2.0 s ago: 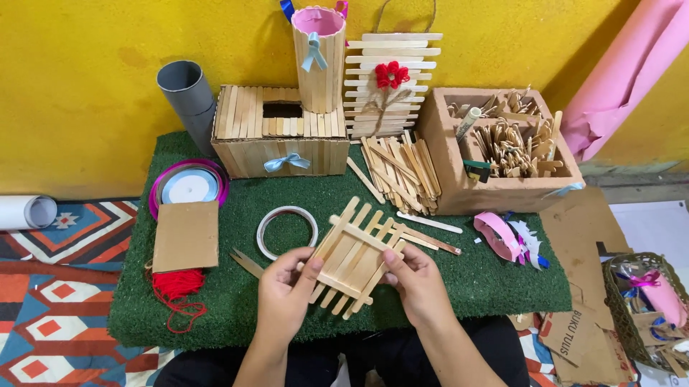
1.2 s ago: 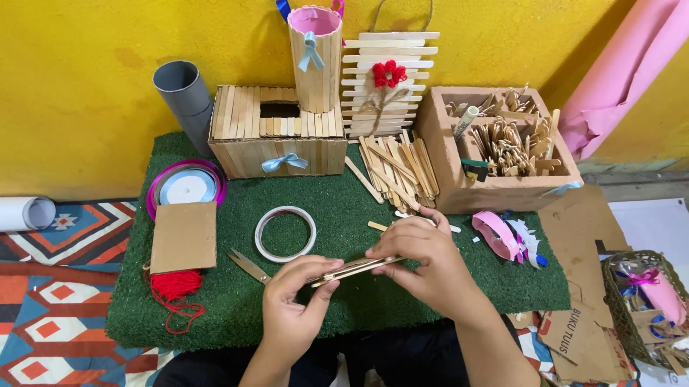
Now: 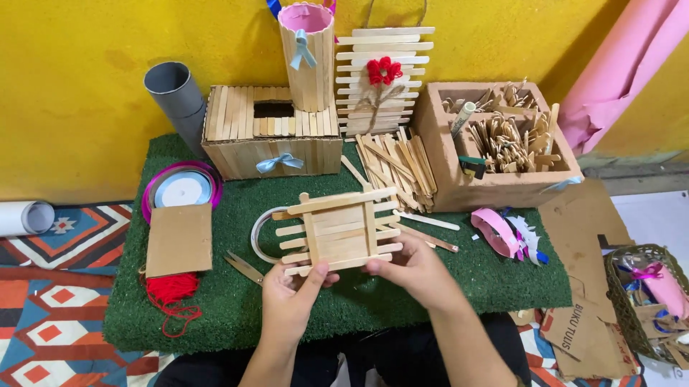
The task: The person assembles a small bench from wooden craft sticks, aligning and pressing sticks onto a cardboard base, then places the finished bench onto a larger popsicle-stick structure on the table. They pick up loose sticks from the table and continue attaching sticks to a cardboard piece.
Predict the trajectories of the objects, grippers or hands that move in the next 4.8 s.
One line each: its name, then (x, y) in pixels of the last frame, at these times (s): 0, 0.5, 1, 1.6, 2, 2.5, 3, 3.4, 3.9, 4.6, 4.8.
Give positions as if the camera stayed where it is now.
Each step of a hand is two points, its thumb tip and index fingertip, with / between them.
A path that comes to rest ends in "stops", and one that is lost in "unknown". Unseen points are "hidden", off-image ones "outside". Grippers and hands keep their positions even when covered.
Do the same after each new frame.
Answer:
small craft-stick bench: (339, 232) (343, 237) (322, 238) (317, 239) (257, 35) outside (184, 17) (242, 184) (205, 48) (198, 224) (101, 273)
left hand: (323, 268)/(316, 256) (321, 271)/(318, 258) (316, 270)/(311, 252) (315, 265)/(308, 249) (237, 261)/(224, 239) (210, 265)/(205, 246) (214, 264)/(210, 243) (227, 260)/(193, 216) (216, 262)/(206, 234) (179, 269)/(172, 247) (119, 300)/(110, 289)
right hand: (373, 269)/(369, 246) (370, 269)/(368, 254) (376, 243)/(380, 199) (331, 217)/(332, 210) outside outside (232, 21)/(231, 7) (250, 143)/(243, 141) outside (119, 138)/(142, 128) (190, 116)/(181, 87)

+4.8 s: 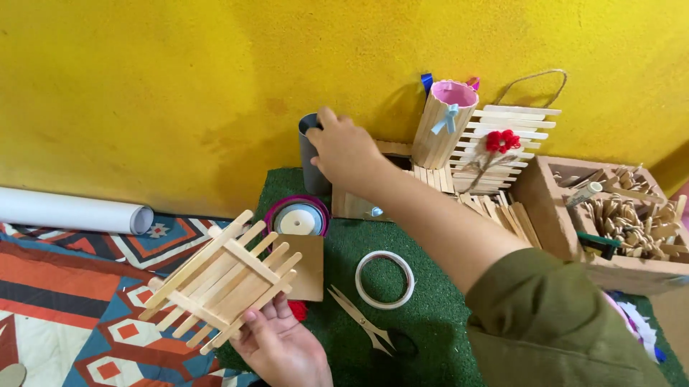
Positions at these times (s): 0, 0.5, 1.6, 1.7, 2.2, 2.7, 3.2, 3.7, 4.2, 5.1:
small craft-stick bench: (224, 283) (232, 284) (360, 104) (365, 105) (369, 116) (369, 117) (372, 119) (381, 126) stops
gray plastic pipe: (314, 155) (287, 157) (297, 160) stops
white tape roll: (384, 279) (384, 279) (384, 279) (384, 279) (384, 279) (384, 279) (384, 279) (384, 279) (412, 293) (412, 295)
left hand: (249, 313)/(235, 300) (252, 315)/(238, 303) (309, 293)/(300, 269) (309, 294)/(298, 269) (308, 291)/(301, 269) (308, 291)/(301, 269) (307, 294)/(299, 271) (312, 297)/(307, 285) (362, 319)/(360, 308) (406, 326)/(382, 313)
right hand: (318, 159)/(316, 134) (291, 150)/(285, 146) (376, 90)/(370, 73) (379, 91)/(375, 74) (384, 98)/(380, 91) (388, 93)/(387, 82) (394, 90)/(389, 88) (407, 264)/(393, 263) (425, 325)/(417, 315) (448, 309)/(439, 303)

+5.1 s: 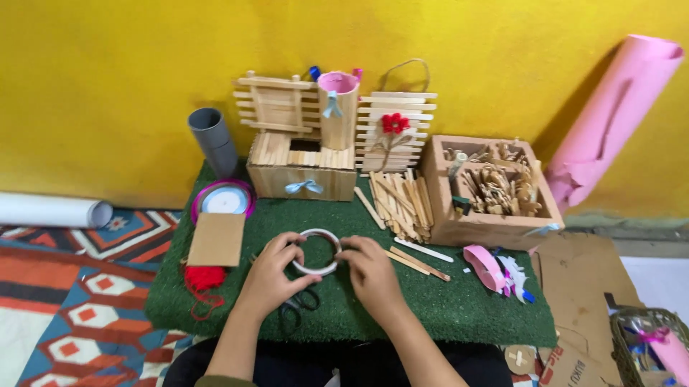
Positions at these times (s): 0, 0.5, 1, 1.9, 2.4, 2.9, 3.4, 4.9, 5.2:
white tape roll: (317, 252) (240, 241) (205, 210) (223, 203) stops
small cardboard rectangle: (216, 239) (216, 239) (216, 239) (216, 239) (216, 239) (221, 236) (204, 248) (339, 250) (363, 282)
whitish craft stick: (423, 249) (423, 249) (423, 249) (422, 251) (417, 261) (419, 262) (422, 261) (419, 270) (424, 268)
left hand: (318, 281)/(296, 271) (266, 261)/(238, 271) (225, 222)/(196, 230) (292, 263)/(283, 237) (254, 250)/(252, 241) (245, 251)/(203, 230) (221, 277)/(192, 226) (338, 283)/(315, 233) (346, 317)/(340, 281)
right hand: (350, 263)/(341, 258) (346, 266)/(341, 265) (342, 265)/(337, 266) (397, 260)/(395, 250) (423, 265)/(422, 259) (428, 266)/(427, 263) (432, 268)/(430, 264) (432, 278)/(425, 257) (387, 284)/(387, 257)

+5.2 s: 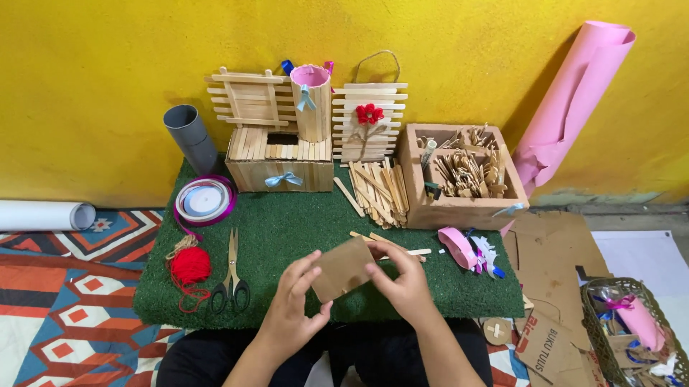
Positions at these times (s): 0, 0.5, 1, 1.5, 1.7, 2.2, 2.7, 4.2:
small cardboard rectangle: (343, 269) (331, 274) (326, 265) (319, 268) (322, 276) (321, 275) (318, 267) (328, 264)
left hand: (330, 304)/(320, 269) (318, 289)/(312, 266) (320, 284)/(309, 268) (317, 280)/(313, 262) (321, 286)/(309, 259) (317, 283)/(308, 256) (307, 268)/(304, 257) (319, 301)/(309, 234)
right hand: (367, 269)/(366, 244) (350, 280)/(350, 265) (346, 275)/(349, 244) (349, 271)/(341, 252) (343, 285)/(340, 271) (343, 280)/(339, 269) (340, 273)/(338, 266) (387, 192)/(385, 187)

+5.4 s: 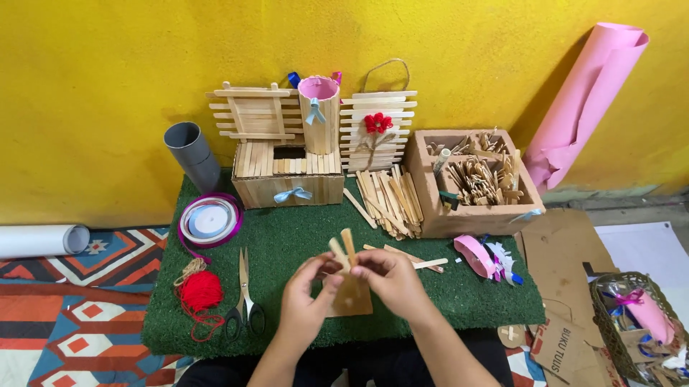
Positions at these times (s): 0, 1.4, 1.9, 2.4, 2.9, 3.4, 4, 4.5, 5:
tan craft stick: (350, 252) (375, 299) (370, 266) (361, 272) (352, 274) (379, 265) (351, 254) stops
pale craft stick: (340, 257) (364, 295) (298, 253) (294, 260) stops
left hand: (343, 278)/(338, 254) (363, 309)/(368, 306) (293, 270)/(294, 248) (332, 272)/(331, 267) (332, 278)/(332, 276) (296, 265)/(297, 264) (350, 306)/(316, 247) (346, 317)/(317, 248) (346, 319)/(330, 256)
right hand: (355, 274)/(350, 263) (393, 288)/(387, 283) (403, 281)/(397, 279) (400, 282)/(386, 282) (387, 286)/(377, 272) (406, 276)/(401, 263) (370, 261)/(365, 251) stops

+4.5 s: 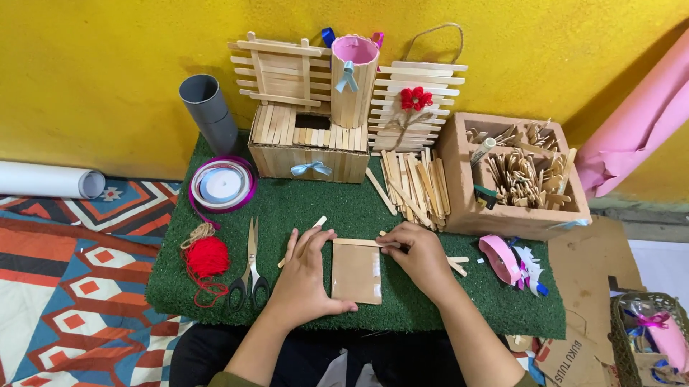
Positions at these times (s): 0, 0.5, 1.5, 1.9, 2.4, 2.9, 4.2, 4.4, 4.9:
small cardboard rectangle: (356, 272) (356, 272) (356, 272) (356, 272) (356, 272) (356, 272) (343, 279) (339, 277) (332, 279)
tan craft stick: (365, 243) (365, 243) (367, 243) (367, 243) (372, 245) (360, 246) (341, 252) stops
left hand: (354, 310)/(331, 235) (354, 312)/(343, 245) (354, 314)/(343, 245) (356, 314)/(344, 246) (356, 314)/(343, 245) (356, 315)/(341, 237) (324, 270)/(333, 255) (323, 265)/(332, 251) (326, 278)/(327, 252)
right hand: (385, 252)/(379, 242) (386, 250)/(380, 243) (388, 247)/(379, 240) (388, 248)/(382, 239) (400, 245)/(393, 222) (374, 253)/(368, 245) (360, 246)/(350, 247) (359, 248)/(352, 235) (361, 256)/(357, 249)

